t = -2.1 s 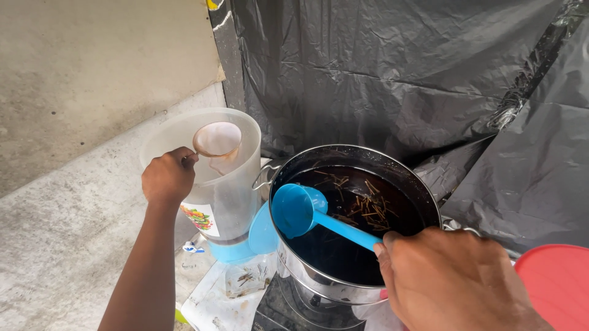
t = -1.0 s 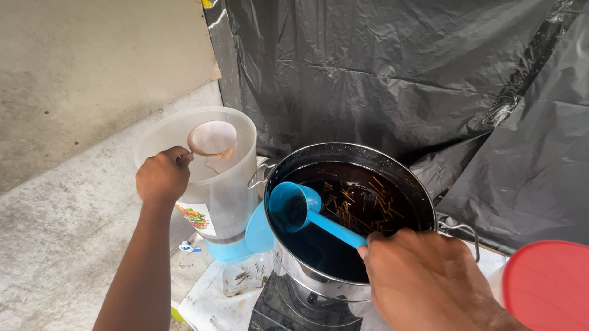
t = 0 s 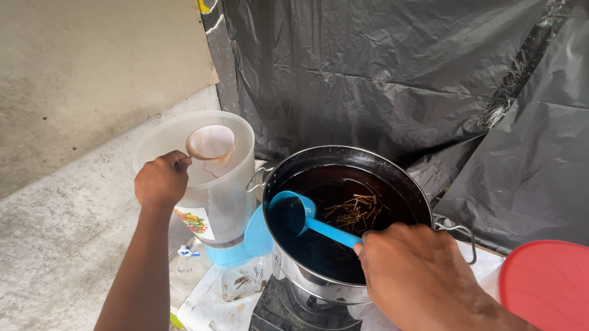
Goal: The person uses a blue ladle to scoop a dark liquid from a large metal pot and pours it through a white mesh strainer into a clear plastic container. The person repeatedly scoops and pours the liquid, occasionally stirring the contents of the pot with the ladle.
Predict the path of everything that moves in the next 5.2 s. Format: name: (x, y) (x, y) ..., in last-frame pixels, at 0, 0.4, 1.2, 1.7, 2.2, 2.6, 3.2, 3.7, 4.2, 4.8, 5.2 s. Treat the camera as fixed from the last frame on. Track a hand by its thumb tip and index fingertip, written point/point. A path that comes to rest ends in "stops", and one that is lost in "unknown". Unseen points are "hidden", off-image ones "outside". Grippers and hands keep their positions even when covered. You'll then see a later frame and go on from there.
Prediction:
blue plastic ladle: (309, 222) (314, 210) (321, 209) (325, 196) (335, 181) (332, 178) (331, 155) (303, 133) (236, 102) (219, 106) (216, 119)
white mesh strainer: (211, 143) (209, 144) (212, 145) (212, 146) (211, 144) (211, 144) (212, 140) (208, 144) (204, 144) (195, 146) (197, 150)
left hand: (178, 163)/(189, 166) (178, 163)/(188, 166) (179, 164)/(190, 166) (179, 164)/(189, 166) (180, 163)/(189, 165) (179, 163)/(188, 165) (181, 161)/(190, 162) (166, 178)/(180, 175) (166, 175)/(180, 172) (168, 169)/(175, 171) (171, 170)/(176, 173)
right hand: (359, 249)/(386, 273) (381, 207)/(402, 230) (404, 211)/(405, 218) (397, 195)/(414, 216) (412, 181)/(431, 204) (412, 178)/(431, 204) (426, 161)/(432, 189) (399, 135)/(410, 163) (306, 107)/(313, 128) (277, 120)/(281, 137) (263, 136)/(278, 141)

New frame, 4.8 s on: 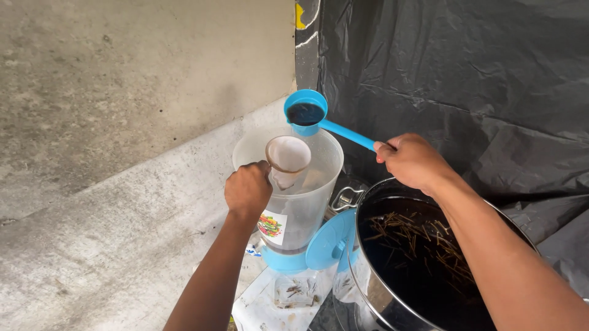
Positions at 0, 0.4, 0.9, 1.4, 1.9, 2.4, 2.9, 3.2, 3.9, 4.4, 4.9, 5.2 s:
blue plastic ladle: (325, 124) (322, 137) (324, 139) stops
right hand: (382, 146)/(381, 163) (370, 161)/(378, 167) (372, 165)/(382, 167) (374, 165)/(379, 170) (373, 166)/(380, 170) (375, 167)/(380, 171) (373, 168)/(382, 166) (373, 171)/(380, 170) (377, 175)/(382, 177) stops

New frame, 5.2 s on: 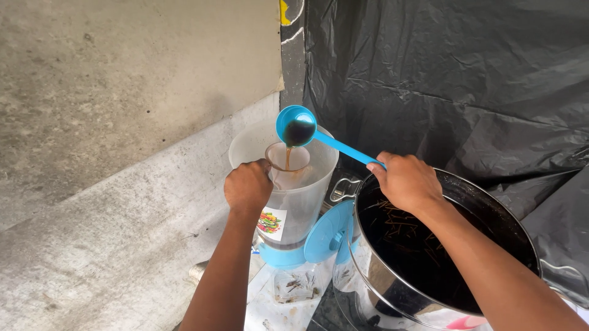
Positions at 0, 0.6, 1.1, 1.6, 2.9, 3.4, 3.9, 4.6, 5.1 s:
blue plastic ladle: (318, 135) (319, 135) (318, 135) (317, 136) (317, 135) (316, 135) (314, 136) (311, 137) (335, 122)
right hand: (374, 167)/(378, 167) (375, 167)/(379, 168) (375, 166)/(378, 170) (373, 169)/(378, 173) (374, 170)/(378, 165) (374, 171)/(378, 165) (373, 173)/(377, 169) (370, 177)/(369, 168) (409, 170)/(404, 169)

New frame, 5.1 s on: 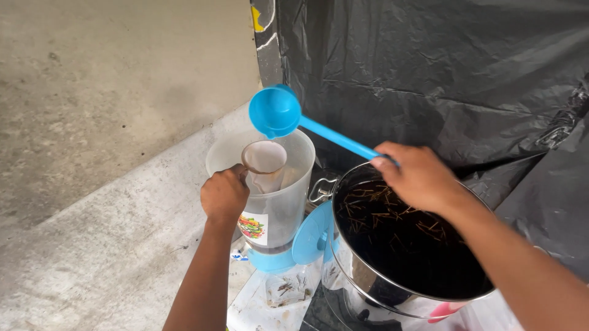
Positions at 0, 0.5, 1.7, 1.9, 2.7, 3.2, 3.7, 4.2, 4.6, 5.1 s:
blue plastic ladle: (305, 122) (389, 171) (419, 200) (408, 193) (394, 229) (394, 223) (392, 221) (392, 221) (397, 218) (415, 196)
right hand: (378, 165)/(374, 163) (505, 192)/(498, 213) (551, 226)/(507, 227) (548, 228)/(482, 199) (520, 264)/(491, 269) (505, 254)/(488, 262) (487, 248)/(481, 257) (484, 248)/(462, 239) (504, 248)/(470, 239) (547, 239)/(468, 210)

